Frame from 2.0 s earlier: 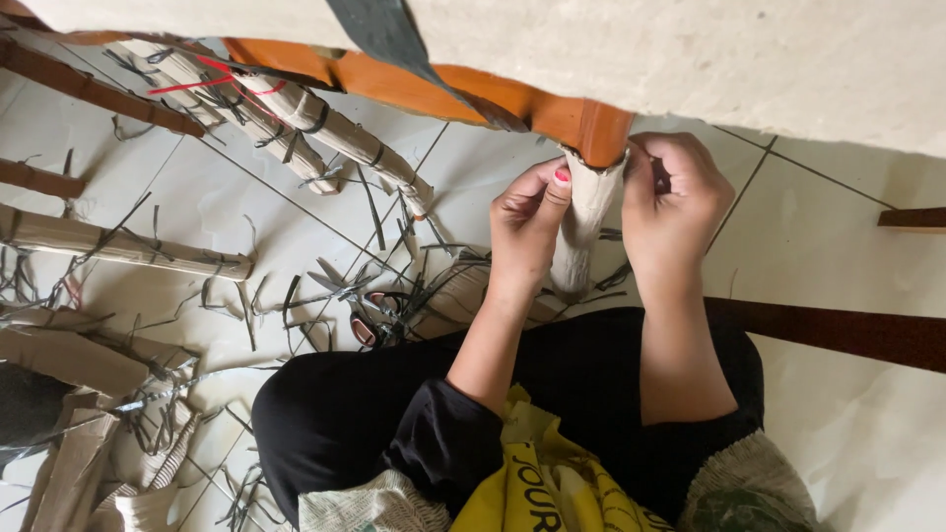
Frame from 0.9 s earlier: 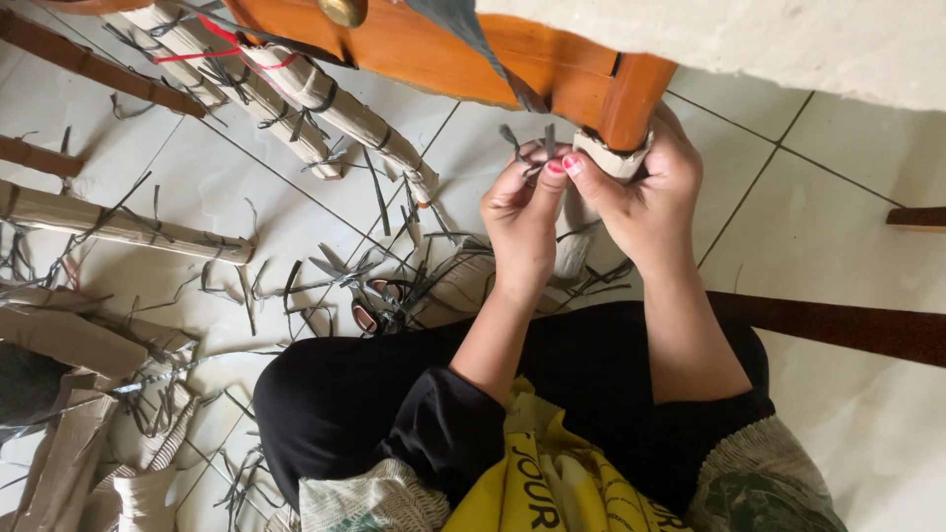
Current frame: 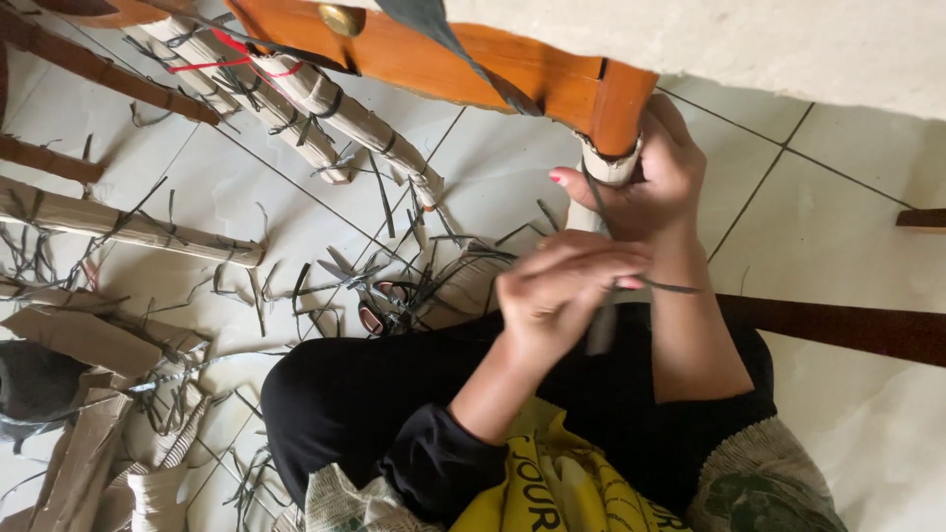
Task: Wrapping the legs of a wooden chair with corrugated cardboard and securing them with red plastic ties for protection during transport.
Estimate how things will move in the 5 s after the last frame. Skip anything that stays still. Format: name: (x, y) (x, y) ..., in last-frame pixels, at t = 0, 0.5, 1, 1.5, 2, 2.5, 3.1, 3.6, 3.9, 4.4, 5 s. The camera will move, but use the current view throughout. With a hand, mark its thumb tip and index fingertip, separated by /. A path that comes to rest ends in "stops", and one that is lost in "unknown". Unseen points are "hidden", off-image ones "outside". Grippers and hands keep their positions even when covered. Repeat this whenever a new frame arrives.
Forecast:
dark grey plastic tie strip: (613, 251) (641, 174) (616, 162) (638, 159) (649, 183) (670, 175) (650, 201) (664, 202) (661, 203) (605, 202) (611, 192)
left hand: (626, 269)/(634, 260) (541, 200)/(546, 168) (595, 179)/(584, 168) (605, 175)/(605, 164) (610, 174)/(622, 160) (625, 172)/(641, 164) (638, 184)/(639, 174) (644, 204)/(639, 191) (641, 215)/(638, 197) (619, 198)/(615, 189) (622, 198)/(634, 193)
right hand: (548, 172)/(602, 118) (575, 154)/(593, 127) (641, 149)/(612, 137) (683, 144)/(647, 97) (690, 170)/(651, 113) (645, 162)/(687, 110) (693, 187)/(645, 154) (736, 186)/(674, 181) (749, 188)/(693, 194) (630, 207)/(632, 198) (645, 151)/(678, 170)

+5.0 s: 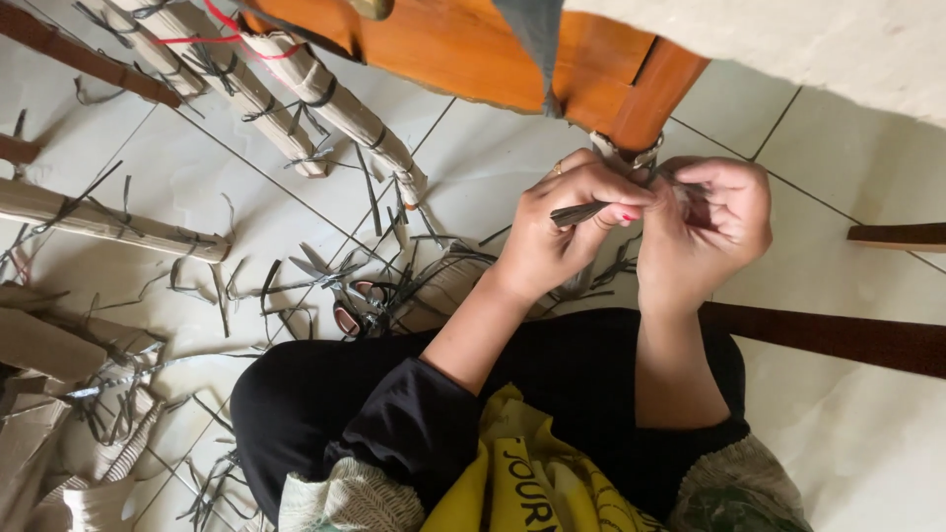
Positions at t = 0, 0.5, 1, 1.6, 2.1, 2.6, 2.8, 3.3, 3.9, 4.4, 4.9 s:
dark grey plastic tie strip: (621, 199) (619, 187) (625, 174) (638, 176) (630, 181) (619, 189) (614, 188) (616, 186) (609, 181) (607, 179) (625, 180)
left hand: (638, 205)/(648, 201) (631, 211)/(637, 206) (624, 205)/(626, 196) (615, 181)/(619, 168) (582, 167)/(597, 157) (586, 162)/(597, 155) (590, 164)/(602, 156) (579, 164)/(594, 156) (530, 150)/(549, 138) (600, 195)/(575, 170) (612, 195)/(608, 192)
right hand: (653, 161)/(682, 182) (637, 169)/(626, 173) (619, 183)/(650, 200) (696, 159)/(654, 180) (724, 178)/(670, 198) (643, 202)/(686, 173) (615, 205)/(647, 191) (657, 201)/(646, 221) (685, 186)/(661, 219) (685, 169)/(665, 196) (690, 199)/(675, 224)

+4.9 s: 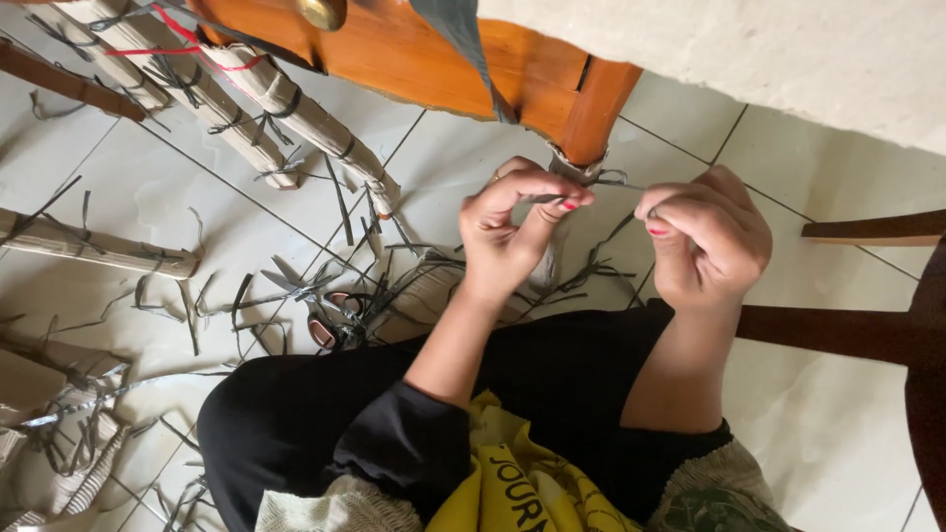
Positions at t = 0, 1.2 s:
left hand: (580, 198)/(575, 195) (587, 190)/(571, 172)
right hand: (653, 201)/(640, 226) (591, 191)/(596, 192)

